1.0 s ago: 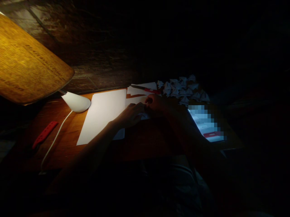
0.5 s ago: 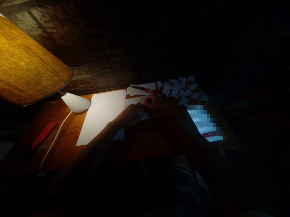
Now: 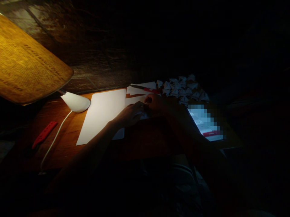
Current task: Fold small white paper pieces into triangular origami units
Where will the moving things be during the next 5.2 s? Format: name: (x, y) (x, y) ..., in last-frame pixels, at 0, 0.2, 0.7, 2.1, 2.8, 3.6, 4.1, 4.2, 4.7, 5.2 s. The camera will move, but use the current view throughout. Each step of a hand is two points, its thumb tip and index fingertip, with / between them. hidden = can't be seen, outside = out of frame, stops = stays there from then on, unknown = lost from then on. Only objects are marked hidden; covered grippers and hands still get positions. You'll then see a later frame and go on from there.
right hand: (146, 106)/(144, 103) (146, 105)/(144, 104) (145, 105)/(144, 103) (145, 105)/(145, 103) (146, 107)/(143, 105) (144, 108)/(142, 107) (144, 110)/(142, 109) (144, 110)/(142, 109) (143, 110)/(141, 110) (146, 111)/(143, 113)

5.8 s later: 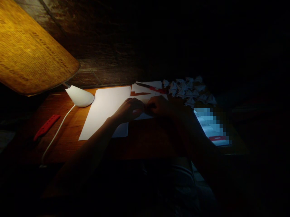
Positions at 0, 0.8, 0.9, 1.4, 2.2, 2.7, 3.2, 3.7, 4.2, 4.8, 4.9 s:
right hand: (149, 110)/(145, 111) (153, 110)/(146, 112) (152, 111)/(146, 113) (152, 109)/(146, 110) (154, 110)/(149, 110) (153, 112)/(149, 113) (155, 115)/(151, 115) stops

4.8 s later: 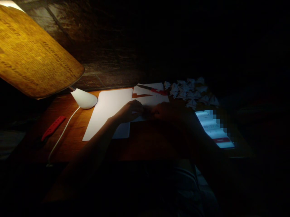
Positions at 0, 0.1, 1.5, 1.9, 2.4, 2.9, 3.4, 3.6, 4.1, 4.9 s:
right hand: (156, 116)/(151, 117) (156, 116)/(151, 117) (157, 113)/(152, 113) (157, 113)/(151, 113) (153, 107)/(150, 107) (154, 108)/(149, 108) (150, 107)/(149, 108) (148, 108)/(149, 108) stops

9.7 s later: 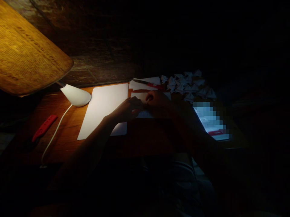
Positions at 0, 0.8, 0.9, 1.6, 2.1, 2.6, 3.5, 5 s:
small folded white paper piece: (145, 105) (144, 106) (144, 106) (143, 106) (143, 105) (143, 105) (138, 105) (142, 106)

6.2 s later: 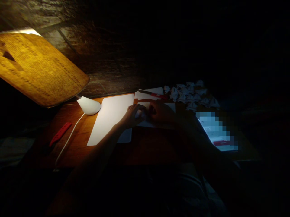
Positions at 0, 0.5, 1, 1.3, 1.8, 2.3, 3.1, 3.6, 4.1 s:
small folded white paper piece: (145, 113) (143, 110) (141, 108) (141, 107) (142, 110) (148, 114) (152, 115) stops
left hand: (144, 117)/(145, 111) (144, 111)/(141, 110) (141, 109)/(138, 108) (142, 110)/(137, 108) (143, 108)/(136, 113) (143, 114)/(147, 115) (146, 118)/(151, 118) stops
right hand: (148, 115)/(148, 112) (143, 111)/(145, 111) (140, 113)/(143, 111) (142, 112)/(144, 111) (144, 108)/(145, 108) (152, 108)/(152, 109) (152, 112)/(152, 112) stops

